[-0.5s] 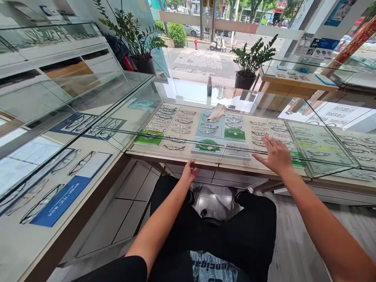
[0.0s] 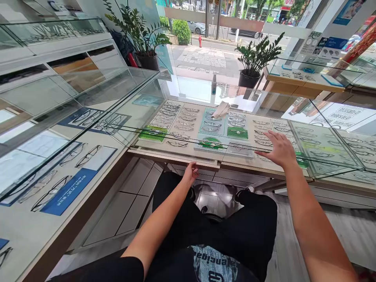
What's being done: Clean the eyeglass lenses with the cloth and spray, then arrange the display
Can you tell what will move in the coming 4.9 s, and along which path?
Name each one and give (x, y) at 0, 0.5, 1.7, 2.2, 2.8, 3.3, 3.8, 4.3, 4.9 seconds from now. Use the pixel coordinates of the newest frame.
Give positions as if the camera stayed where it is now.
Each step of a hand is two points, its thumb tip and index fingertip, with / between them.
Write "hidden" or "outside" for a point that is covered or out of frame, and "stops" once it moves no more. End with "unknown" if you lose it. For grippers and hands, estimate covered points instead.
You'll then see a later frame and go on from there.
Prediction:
white display drawer with portrait card: (175, 160) (173, 167) (172, 179) stops
white cleaning cloth: (220, 110) (220, 110) (221, 107) (221, 107) (147, 113) (158, 111) stops
clear pink-framed eyeglasses: (210, 143) (210, 143) (210, 143) (210, 143) (210, 143) (210, 143) (213, 144) (211, 178) (224, 121)
left hand: (195, 160)/(195, 164) (192, 181)/(190, 184) (223, 111)/(221, 108) (223, 107)/(219, 110) (152, 105)/(150, 107) (213, 151)/(211, 152) (211, 141)/(208, 144) (206, 173)/(206, 176) (217, 122)/(218, 123)
right hand: (255, 149)/(263, 133) (256, 149)/(264, 134) (260, 135)/(264, 132) stops

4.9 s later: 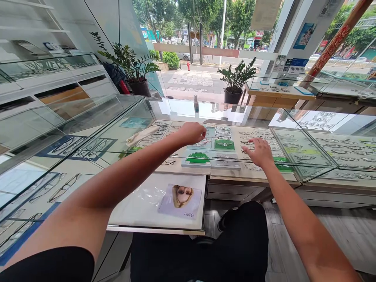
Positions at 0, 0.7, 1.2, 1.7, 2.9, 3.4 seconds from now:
dark thin-framed eyeglasses: hidden hidden hidden (200, 140) (195, 186) (207, 128)
left hand: (201, 138)/(202, 139) (207, 168)/(202, 172) (199, 145)/(199, 145) (202, 144)/(199, 144) (185, 184)/(185, 186) (205, 128)/(204, 128)

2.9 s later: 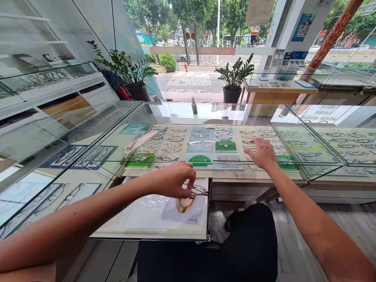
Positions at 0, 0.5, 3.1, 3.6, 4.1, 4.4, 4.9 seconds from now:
dark thin-framed eyeglasses: (197, 192) (207, 130) (203, 133) stops
thin metal-framed eyeglasses: hidden hidden hidden (202, 133) (199, 154) (195, 174) (205, 154)
left hand: (187, 190)/(186, 192) (204, 131)/(203, 130) (201, 135)/(202, 134) (204, 135)/(200, 136) unknown
right hand: (246, 147)/(249, 144) (246, 147)/(249, 144) (247, 147)/(254, 137) stops

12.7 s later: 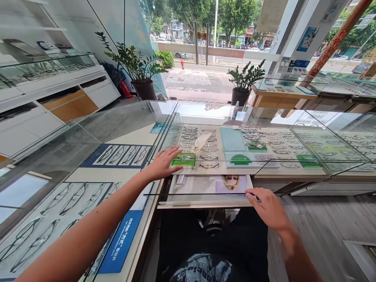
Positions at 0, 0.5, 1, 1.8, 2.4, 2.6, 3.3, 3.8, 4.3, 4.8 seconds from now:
white display drawer with portrait card: (210, 190) (208, 198) stops
white cleaning cloth: (201, 142) (202, 140) (174, 130) (177, 130) (178, 128) (178, 128) (178, 128) (178, 128) (181, 131) (181, 132)
black-framed eyeglasses: (209, 165) (209, 165) (207, 163) (207, 163) (205, 170) (222, 144) (226, 140) stops
left hand: (183, 166)/(184, 151) (203, 151)/(202, 142) (174, 130)/(173, 131) (178, 130)/(175, 132) (180, 131)/(176, 134) (179, 130)/(176, 134) (178, 130)/(176, 134) (178, 131)/(176, 135) (184, 135)/(180, 136) (184, 137)/(181, 137)
right hand: (248, 194)/(244, 194) (222, 184)/(224, 188) (210, 168)/(209, 162) (211, 165)/(209, 164) (218, 173)/(217, 172) (231, 145)/(230, 144) (229, 142)/(229, 142) (231, 142)/(230, 143) (205, 183)/(206, 182) (212, 151)/(210, 146)

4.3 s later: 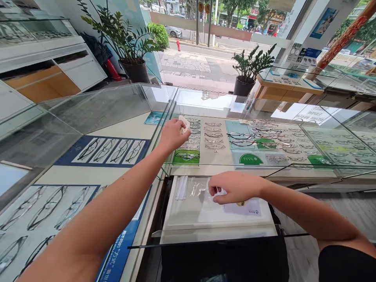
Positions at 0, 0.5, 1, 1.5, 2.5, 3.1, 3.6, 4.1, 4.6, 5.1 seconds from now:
light rose-framed eyeglasses: (214, 145) (211, 145) (211, 143) (213, 167) (236, 118) (235, 121) (237, 121) (238, 126) stops
right hand: (218, 193)/(219, 191) (218, 148)/(215, 143) (217, 146)/(212, 142) (220, 167)/(214, 163) (240, 123)/(236, 119) (239, 124)/(235, 121) (241, 127)/(237, 119) (201, 197)/(197, 200) (215, 142)/(211, 142) (213, 136)/(209, 127)

